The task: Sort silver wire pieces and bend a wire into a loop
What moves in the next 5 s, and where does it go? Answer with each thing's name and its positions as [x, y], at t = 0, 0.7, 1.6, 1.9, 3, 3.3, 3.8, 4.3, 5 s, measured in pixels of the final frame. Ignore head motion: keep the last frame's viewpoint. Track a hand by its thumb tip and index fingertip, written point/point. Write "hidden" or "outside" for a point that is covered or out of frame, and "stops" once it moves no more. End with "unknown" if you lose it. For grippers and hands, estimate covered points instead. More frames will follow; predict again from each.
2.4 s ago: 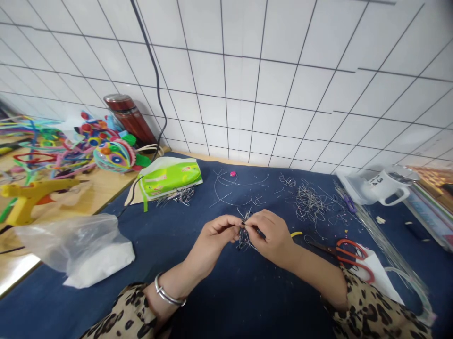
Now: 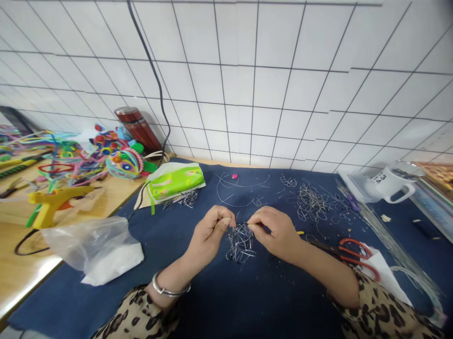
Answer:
silver wire frame: [241, 242] [243, 255] [244, 257] [245, 260] [250, 258] [254, 256] stops
left hand: [231, 219]/[233, 225] [237, 222]/[239, 228] [236, 221]/[238, 228] [237, 222]/[239, 228] [240, 226]/[243, 231] stops

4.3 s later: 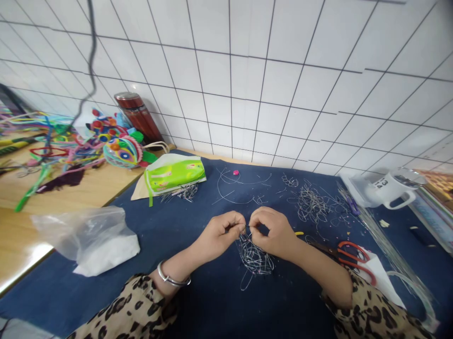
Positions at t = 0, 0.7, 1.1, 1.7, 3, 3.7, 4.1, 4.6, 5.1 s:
silver wire frame: [255, 254] [256, 253] [256, 255] [256, 255] [251, 253] [254, 250] [244, 261] [242, 263] [240, 261]
left hand: [241, 227]/[244, 231] [243, 227]/[245, 233] [245, 229]/[245, 234] [243, 228]/[245, 232] [239, 224]/[240, 226] [242, 226]/[243, 231] [239, 225]/[241, 229] [245, 226]/[244, 229] [244, 226]/[243, 215]
right hand: [258, 228]/[254, 231] [259, 229]/[256, 232] [257, 228]/[254, 231] [255, 228]/[253, 231] [259, 225]/[262, 224] [248, 227]/[251, 231] [252, 230]/[258, 231] [253, 225]/[249, 211] [253, 223]/[246, 208]

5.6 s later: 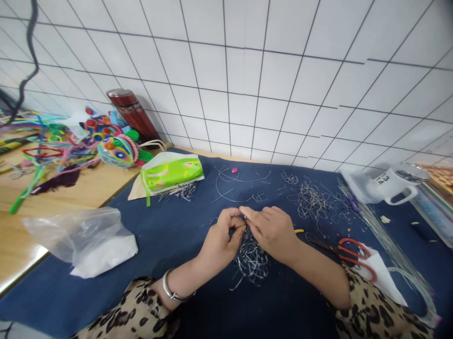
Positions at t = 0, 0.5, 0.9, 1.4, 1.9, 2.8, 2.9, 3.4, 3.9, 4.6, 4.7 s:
silver wire frame: [251, 256] [250, 256] [249, 251] [249, 253] [251, 247] [240, 249] [238, 251] [233, 250] [235, 256] [239, 261] [239, 258]
left hand: [242, 227]/[242, 215] [245, 223]/[239, 214] [238, 228]/[243, 225] [242, 221]/[241, 222] [244, 221]/[241, 217] [240, 229]/[241, 230] [241, 230]/[242, 232] [237, 226]/[241, 228] [242, 234]/[251, 236] [245, 235]/[244, 240] [242, 232]/[242, 237]
right hand: [250, 223]/[242, 209] [247, 223]/[245, 212] [245, 230]/[242, 213] [248, 224]/[241, 212] [254, 224]/[243, 218] [250, 223]/[253, 214] [250, 224]/[253, 215] [258, 215]/[263, 213] [264, 209]/[268, 206] [252, 226]/[255, 225] [252, 223]/[253, 222]

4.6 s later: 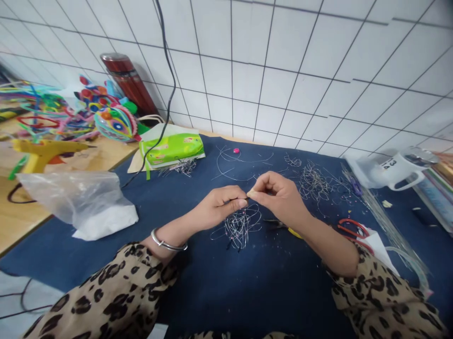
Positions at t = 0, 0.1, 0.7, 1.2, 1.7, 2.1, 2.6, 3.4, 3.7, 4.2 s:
silver wire frame: [240, 225] [240, 223] [237, 199] [242, 194] [248, 189] [246, 188] [227, 195] [241, 200] [240, 196] [237, 192]
left hand: [247, 202]/[245, 208] [244, 198]/[243, 205] [227, 174]/[232, 182] [230, 176]/[233, 165] [241, 193]/[244, 186] [235, 198]/[242, 188] [221, 187]/[221, 182] [242, 191]/[236, 189] [239, 188]/[232, 186] [229, 184]/[227, 180]
right hand: [255, 192]/[257, 192] [255, 189]/[255, 190] [252, 201]/[246, 193] [255, 188]/[248, 193] [260, 183]/[253, 188] [249, 198]/[245, 186] [255, 198]/[248, 186] [244, 205]/[240, 192] [251, 198]/[244, 192] [250, 200]/[247, 194]

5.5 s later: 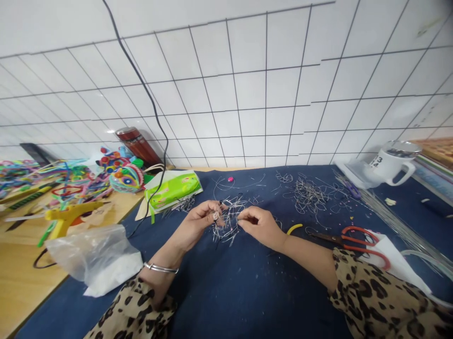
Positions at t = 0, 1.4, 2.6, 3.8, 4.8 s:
silver wire frame: [229, 219] [219, 214] [223, 218] [227, 218] [236, 222]
left hand: [218, 214]/[219, 213] [204, 207]/[205, 206] [209, 208]/[209, 209] [218, 210]/[219, 208] [228, 215]/[229, 210]
right hand: [243, 222]/[239, 220] [242, 233]/[243, 236] [247, 211]/[247, 213] [238, 231]/[239, 207] [242, 222]/[245, 216]

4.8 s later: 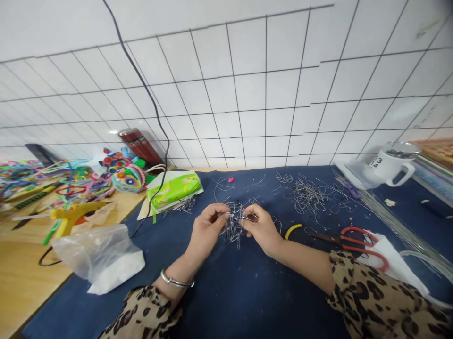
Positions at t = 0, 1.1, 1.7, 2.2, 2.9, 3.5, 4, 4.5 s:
silver wire frame: [236, 222] [231, 206] [225, 213] [229, 203] [222, 166] [233, 169] [238, 167] [239, 169]
left hand: [228, 215]/[228, 211] [225, 234]/[222, 199] [209, 225]/[206, 216] [207, 212]/[210, 198] [206, 168]/[206, 159] [215, 169]/[216, 162] [224, 159]/[228, 161] [224, 161]/[227, 165]
right hand: [241, 222]/[245, 216] [243, 202]/[242, 196] [245, 208]/[243, 201] [249, 198]/[246, 192] [244, 159]/[241, 154] [250, 164]/[248, 158] [254, 165]/[254, 161] [254, 166]/[254, 161]

